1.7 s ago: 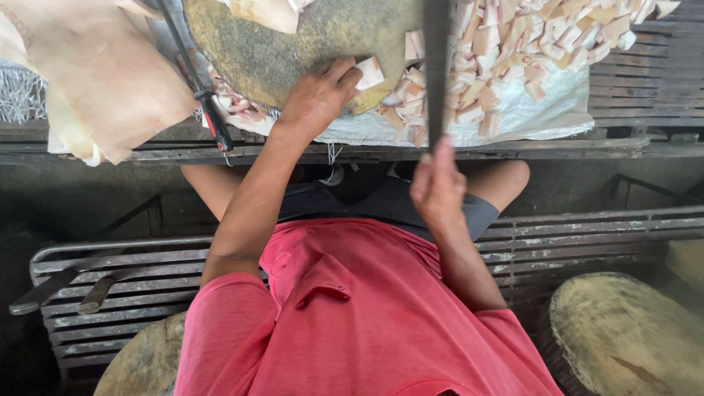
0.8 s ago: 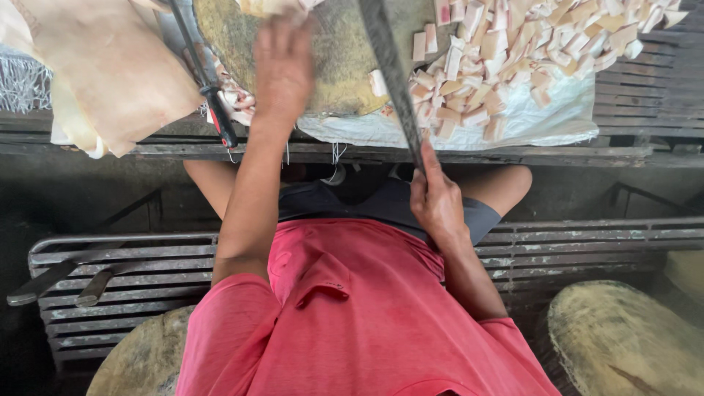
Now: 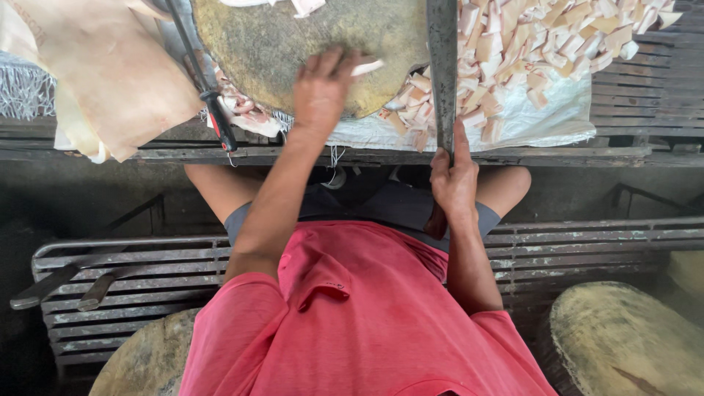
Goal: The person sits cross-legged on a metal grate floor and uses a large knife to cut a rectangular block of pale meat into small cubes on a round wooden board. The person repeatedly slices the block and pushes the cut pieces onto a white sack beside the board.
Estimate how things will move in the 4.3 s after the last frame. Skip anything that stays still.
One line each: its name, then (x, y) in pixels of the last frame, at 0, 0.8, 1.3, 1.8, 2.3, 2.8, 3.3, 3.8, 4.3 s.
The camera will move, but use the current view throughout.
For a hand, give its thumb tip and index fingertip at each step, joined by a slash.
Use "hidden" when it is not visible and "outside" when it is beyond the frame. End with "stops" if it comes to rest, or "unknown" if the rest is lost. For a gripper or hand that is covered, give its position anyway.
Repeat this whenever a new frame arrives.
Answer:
large knife: (443, 88) (416, 72) (432, 82) (445, 83) (392, 81) (418, 69) (427, 82) (427, 86) (404, 79)
pale meat strip: (360, 68) (352, 85) (360, 83) (356, 82) (364, 79) hidden hidden hidden hidden
pale meat strip: hidden hidden hidden hidden hidden outside (362, 77) (367, 76) (354, 84)
left hand: (355, 76)/(355, 53) (322, 101)/(336, 84) (333, 94)/(347, 82) (341, 93)/(344, 83) (309, 49)/(301, 28) outside (342, 76)/(341, 67) (342, 91)/(335, 71) (328, 106)/(299, 59)
right hand: (445, 153)/(461, 120) (430, 163)/(442, 134) (439, 170)/(458, 140) (441, 174)/(464, 148) (414, 177)/(425, 142) (435, 153)/(447, 119) (433, 158)/(449, 125) (433, 155)/(449, 121) (420, 159)/(431, 126)

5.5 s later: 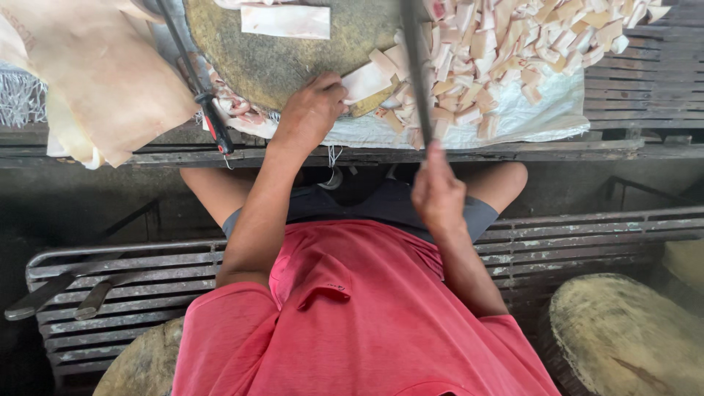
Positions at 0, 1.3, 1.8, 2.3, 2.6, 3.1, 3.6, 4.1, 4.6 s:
large knife: (418, 77) (375, 88) (398, 73) (370, 72) (429, 77) (374, 70) (350, 76) (346, 75) (380, 59)
pale meat strip: (364, 81) (350, 90) (383, 65) hidden hidden hidden hidden hidden hidden
pale meat strip: (286, 21) (289, 23) (340, 72) (337, 87) (342, 87) (343, 87) (339, 89) (335, 88) hidden
left hand: (345, 109)/(342, 98) (283, 52)/(280, 10) (339, 96)/(332, 63) (307, 116)/(315, 88) (319, 117)/(316, 101) (324, 115)/(322, 105) (329, 111)/(327, 101) (328, 110)/(324, 104) outside
right hand: (424, 164)/(438, 138) (415, 192)/(420, 157) (419, 160)/(427, 127) (403, 167)/(405, 133) (428, 163)/(450, 136) (405, 167)/(408, 135) (396, 176)/(394, 141) (396, 176)/(394, 142) (416, 152)/(420, 117)

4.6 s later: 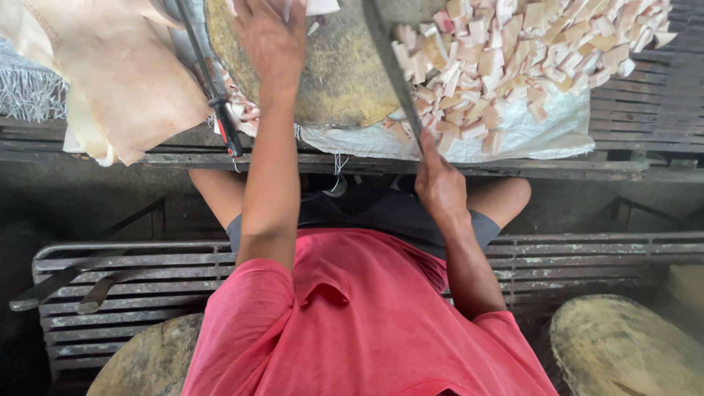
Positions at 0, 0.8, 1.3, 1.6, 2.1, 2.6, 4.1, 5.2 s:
large knife: (394, 73) (432, 91) (409, 83) (403, 86) (378, 88) (365, 93) (487, 59) (448, 84)
pale meat strip: (303, 7) (370, 95) (372, 91) (369, 95) (362, 98) (359, 100) hidden hidden
left hand: (299, 8)/outside (357, 92)/(351, 81) (346, 93)/(349, 86) (350, 91)/(350, 87) (350, 91)/(351, 90) (352, 84)/(348, 85) unknown
right hand: (424, 162)/(429, 129) (437, 169)/(453, 136) (430, 173)/(440, 137) (423, 175)/(429, 144) (410, 181)/(412, 148) (411, 182)/(410, 151) (476, 128)/(498, 89) (449, 171)/(466, 140)

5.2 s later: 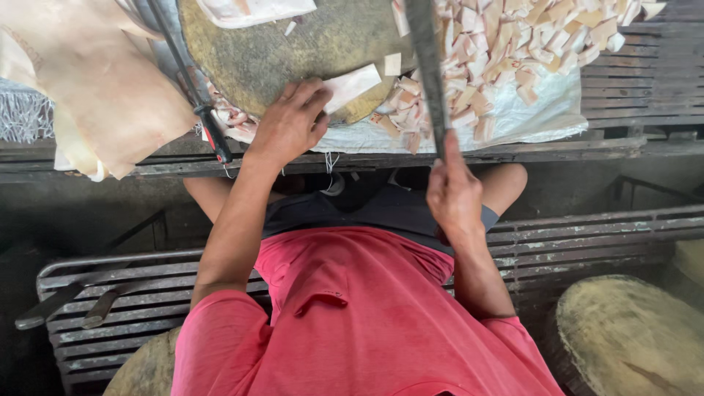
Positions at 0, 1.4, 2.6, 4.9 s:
large knife: (430, 77) (420, 83) (414, 92) (430, 56)
pale meat strip: (348, 87) (337, 92) (334, 95) hidden
pale meat slab with red spot: (255, 9) (255, 9) hidden outside
left hand: (325, 118)/(326, 93) (325, 109)/(328, 93) (338, 119)/(308, 83) outside
right hand: (439, 165)/(453, 132) (422, 176)/(436, 147) (416, 178)/(429, 151) (426, 129)/(445, 88)

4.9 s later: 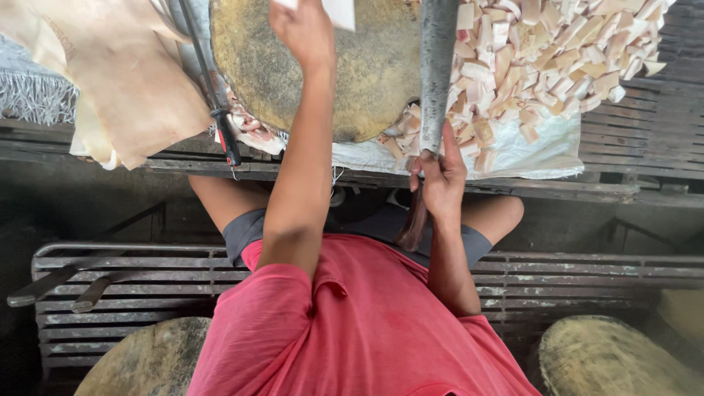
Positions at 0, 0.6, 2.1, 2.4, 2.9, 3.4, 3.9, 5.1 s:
large knife: (435, 88) (359, 101) (353, 95) (425, 109) (430, 105) (387, 93) (410, 110) (408, 98)
pale meat slab with red spot: (330, 11) (328, 88) (304, 116) (264, 58) (257, 57) stops
pale rectangular meat slab: hidden hidden (362, 86) (362, 86) (383, 84) (347, 109) (344, 111) (331, 108)
left hand: (312, 6)/(307, 5) (323, 104)/(304, 93) (297, 133)/(286, 100) (271, 56)/(224, 14) (363, 61)/(354, 40) (331, 114)/(318, 100) (331, 124)/(317, 107) (331, 111)/(322, 102)
right hand: (425, 155)/(446, 119) (396, 189)/(399, 158) (388, 182)/(390, 148) (421, 187)/(440, 155) (423, 186)/(442, 153) (406, 182)/(415, 149) (421, 187)/(432, 163) (415, 169)/(429, 135)

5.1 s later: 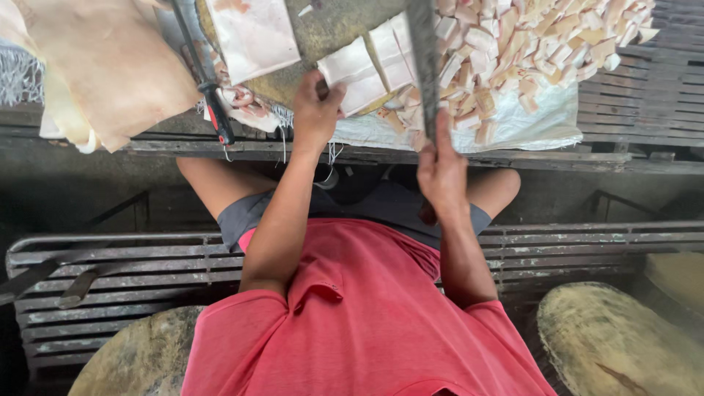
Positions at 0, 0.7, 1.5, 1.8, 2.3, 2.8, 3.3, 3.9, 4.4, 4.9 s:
large knife: (426, 72) (444, 84) (465, 59) (447, 59) (423, 35) (425, 26) (420, 33) (416, 69) (443, 69) (410, 68)
pale meat slab with red spot: (254, 35) (254, 35) (254, 35) (254, 35) (254, 35) (271, 24) (310, 54) (356, 71) (352, 80) (344, 83)
pale rectangular meat slab: (357, 75) (389, 66) (436, 72) (420, 86) (404, 72) outside stops
left hand: (343, 86)/(333, 77) (381, 90)/(343, 50) (376, 111)/(444, 43) (388, 105)/(407, 63) (379, 86)/(388, 67) outside (311, 26)/(301, 4) (330, 77)/(324, 61) (324, 84)/(315, 70) (325, 83)/(316, 70)
right hand: (431, 148)/(448, 111) (438, 162)/(457, 126) (451, 137)/(472, 104) (439, 137)/(458, 102) (421, 116)/(438, 77) (420, 116)/(436, 76) (418, 115)/(433, 76) (426, 158)/(440, 119) (445, 162)/(464, 130) (428, 162)/(438, 123)

